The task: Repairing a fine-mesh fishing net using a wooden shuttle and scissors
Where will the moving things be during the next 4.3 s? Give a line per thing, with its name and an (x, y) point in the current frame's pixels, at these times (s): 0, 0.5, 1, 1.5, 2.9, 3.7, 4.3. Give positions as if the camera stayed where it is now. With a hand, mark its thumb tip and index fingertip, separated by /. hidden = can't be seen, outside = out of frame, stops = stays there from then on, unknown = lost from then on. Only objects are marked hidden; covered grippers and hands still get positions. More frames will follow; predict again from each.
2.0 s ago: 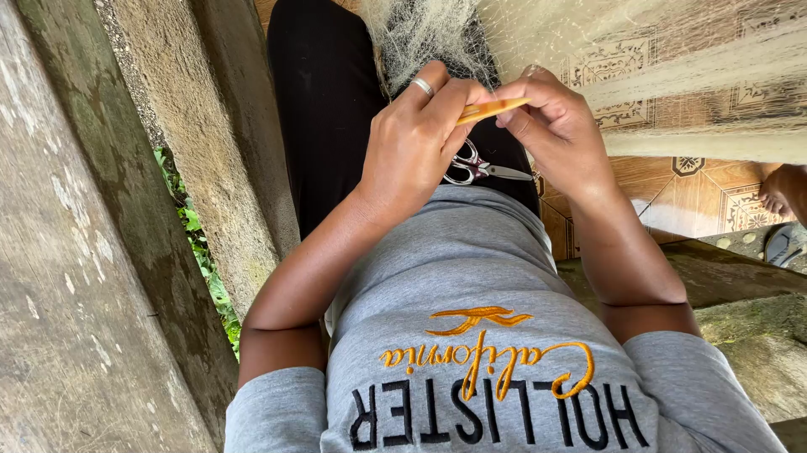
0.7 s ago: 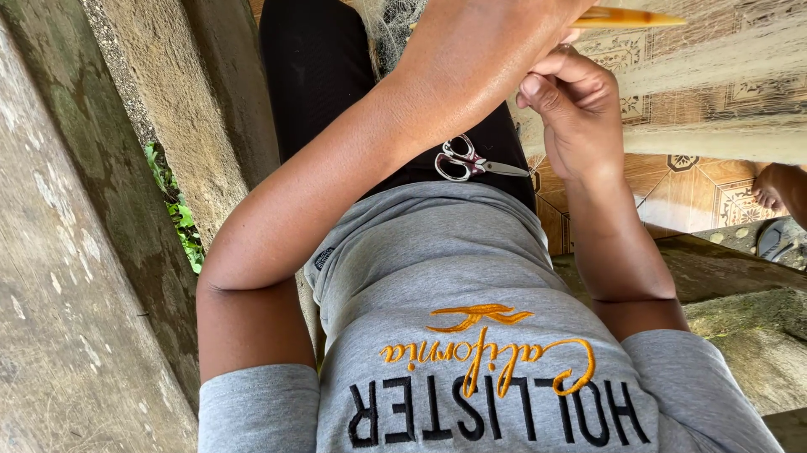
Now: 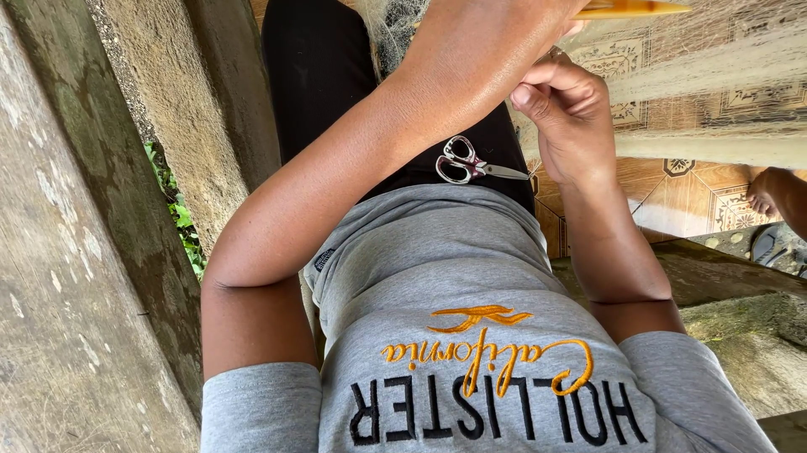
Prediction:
wooden netting shuttle: (599, 27) (599, 37) (599, 48) (482, 188) (374, 84) (449, 138) (455, 122)
fine-mesh white fishing net: (605, 53) (608, 58) (615, 68) (540, 25) (520, 33) (532, 38) (535, 36)
right hand: (514, 91)/(515, 79) (526, 91)/(518, 72) (514, 95)/(515, 81) (523, 75)/(518, 71) (516, 93)/(509, 93) (496, 114)/(484, 106) (487, 123)/(482, 119)

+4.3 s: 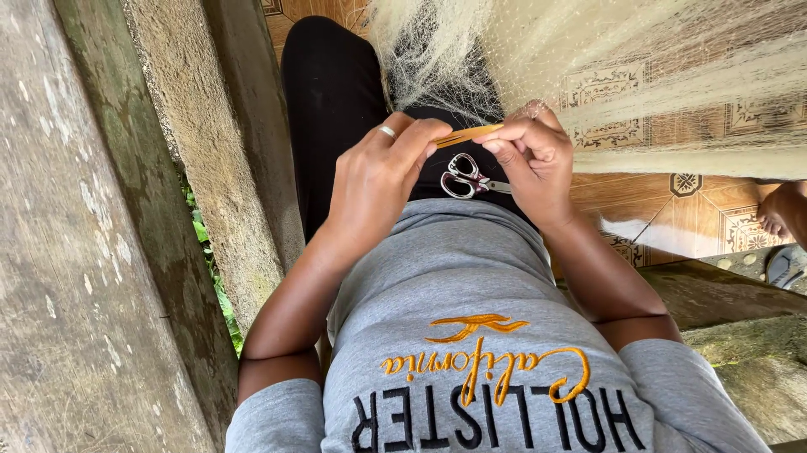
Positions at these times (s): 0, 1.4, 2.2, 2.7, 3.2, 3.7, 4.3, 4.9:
wooden netting shuttle: (456, 137) (528, 177) (530, 245) (454, 180) (498, 245) (503, 264) (465, 172) (471, 151)
left hand: (431, 142)/(445, 134) (538, 175)/(541, 176) (515, 252)/(525, 241) (483, 197)/(460, 150) (495, 248)/(504, 233) (486, 267)/(492, 257) (451, 188)/(457, 171) (454, 168)/(460, 147)
right hand: (487, 139)/(482, 135) (508, 136)/(508, 159) (515, 126)/(505, 126) (522, 127)/(512, 127) (522, 126)/(511, 125) (521, 123)/(511, 123) (511, 129)/(502, 126) (486, 149)/(486, 148)

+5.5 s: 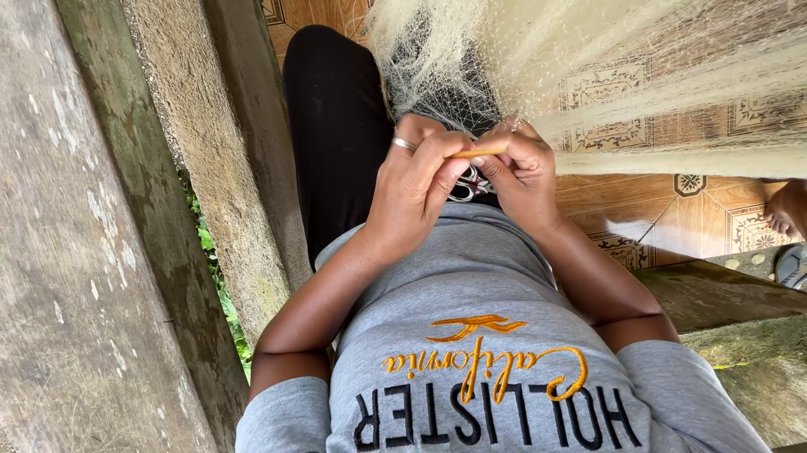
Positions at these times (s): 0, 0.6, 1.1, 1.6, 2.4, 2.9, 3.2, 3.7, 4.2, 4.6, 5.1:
wooden netting shuttle: (469, 154) (422, 165) (396, 224) (429, 176) (410, 158) (440, 164) (438, 170) (454, 184) (440, 181) (437, 174) (436, 173)
fine-mesh white fishing net: (530, 63) (529, 65) (523, 65) stops
left hand: (462, 160)/(472, 148) (439, 195)/(433, 164) (445, 225)/(458, 228) (447, 176)/(437, 177) (443, 150)/(455, 148) (460, 159)/(450, 166) (454, 164)/(441, 176) (470, 180)/(458, 186) (451, 180)/(445, 187) (447, 171)/(440, 184) (446, 172)/(437, 183)
right hand: (469, 154)/(468, 149) (491, 138)/(485, 133) (489, 139)/(485, 134) (490, 134)/(484, 130) (485, 141)/(480, 136) (486, 140)/(481, 133) (486, 140)/(481, 133) (478, 142)/(474, 133) (482, 143)/(476, 133) (477, 147)/(472, 138) (488, 137)/(476, 133)

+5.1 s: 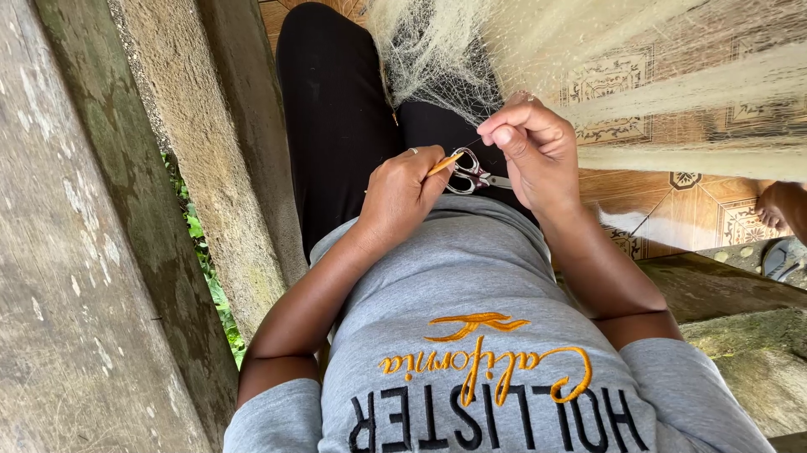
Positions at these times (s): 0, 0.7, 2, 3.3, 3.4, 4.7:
wooden netting shuttle: (439, 166) (446, 174) (480, 52) (441, 162) (449, 162) (501, 163)
fine-mesh white fishing net: (530, 54) (530, 53) (561, 52) (517, 60) stops
left hand: (449, 165)/(440, 177) (458, 169)/(448, 179) (515, 60)/(533, 60) (484, 169)/(485, 162) (492, 171)/(493, 161) (511, 162)/(526, 143)
right hand: (496, 130)/(482, 125) (514, 117)/(496, 117) (512, 101)/(506, 93) (502, 149)/(494, 134) (511, 141)/(503, 134) (526, 112)/(518, 108)

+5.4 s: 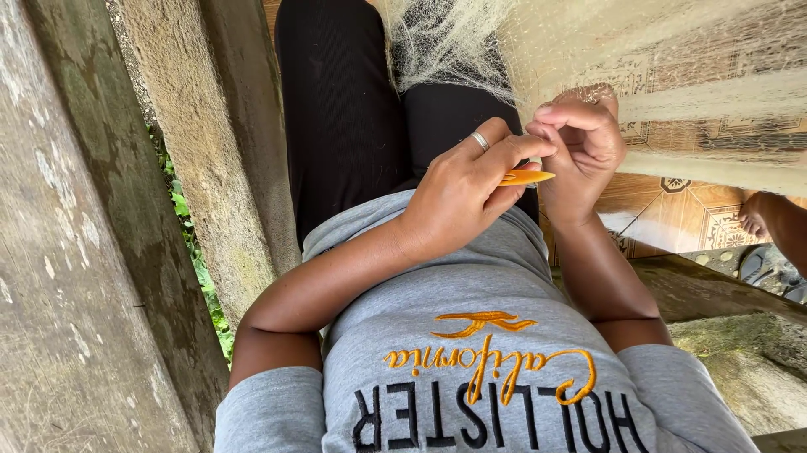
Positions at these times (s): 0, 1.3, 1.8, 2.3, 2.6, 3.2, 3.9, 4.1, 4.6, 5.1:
wooden netting shuttle: (513, 179) (490, 137) (510, 147) (460, 104) (444, 101) (438, 103) (443, 103) (458, 110) (458, 124) (435, 155)
fine-mesh white fishing net: (536, 53) (522, 51) (520, 48) (526, 45) (527, 45) (532, 47) stops
left hand: (527, 178)/(550, 147) (515, 140)/(526, 126) (531, 148)/(543, 137) (504, 114)/(507, 90) (489, 94)/(503, 71) (491, 111)/(483, 117) (483, 103)/(489, 75) (486, 109)/(493, 74) (479, 120)/(474, 118) (455, 146)/(454, 143)
right hand: (536, 115)/(547, 123) (548, 91)/(557, 90) (536, 82)/(550, 81) (543, 93)/(549, 85) (530, 102)/(538, 99) (533, 99)/(544, 96) (535, 108)/(547, 103) (528, 113)/(543, 108) (531, 105)/(546, 104) (507, 122)/(513, 88)

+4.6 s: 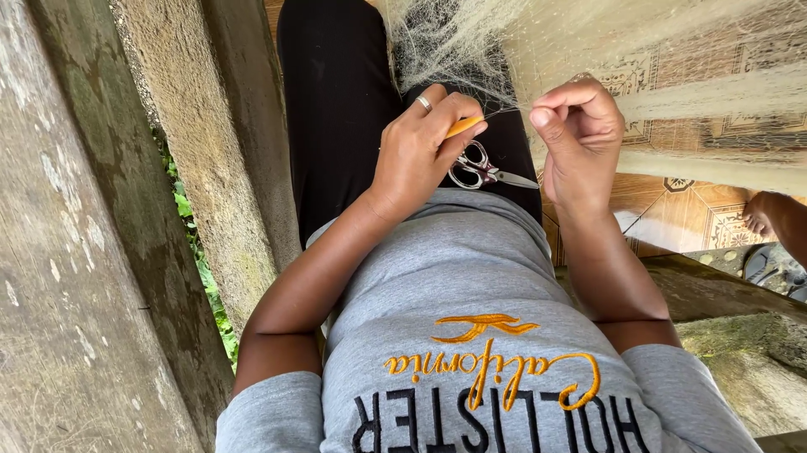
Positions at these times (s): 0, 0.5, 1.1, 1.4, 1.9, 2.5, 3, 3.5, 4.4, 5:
wooden netting shuttle: (459, 127) (436, 158) (438, 157) (458, 166) (519, 191) (519, 195) (519, 191) (499, 151) (509, 178) (508, 172)
fine-mesh white fishing net: (536, 48) (533, 54) (538, 58) (535, 59) (517, 62) (532, 57) (548, 52) (543, 56) (561, 57) (572, 53)
left hand: (480, 123)/(475, 121) (456, 149)/(455, 146) (455, 146)/(459, 146) (478, 147)/(485, 137) (537, 169)/(557, 148) (533, 170)/(548, 161) (533, 168)/(545, 160) (511, 152)/(529, 138) (512, 172)/(522, 165) (510, 171)/(525, 160)
right hand: (532, 108)/(547, 107) (507, 125)/(514, 91) (504, 131)/(504, 118) (521, 120)/(520, 116) (539, 116)/(539, 118) (539, 133)/(534, 126) (548, 133)/(540, 127) (559, 118)/(547, 116) (528, 147)/(523, 136) (526, 140)/(526, 136)

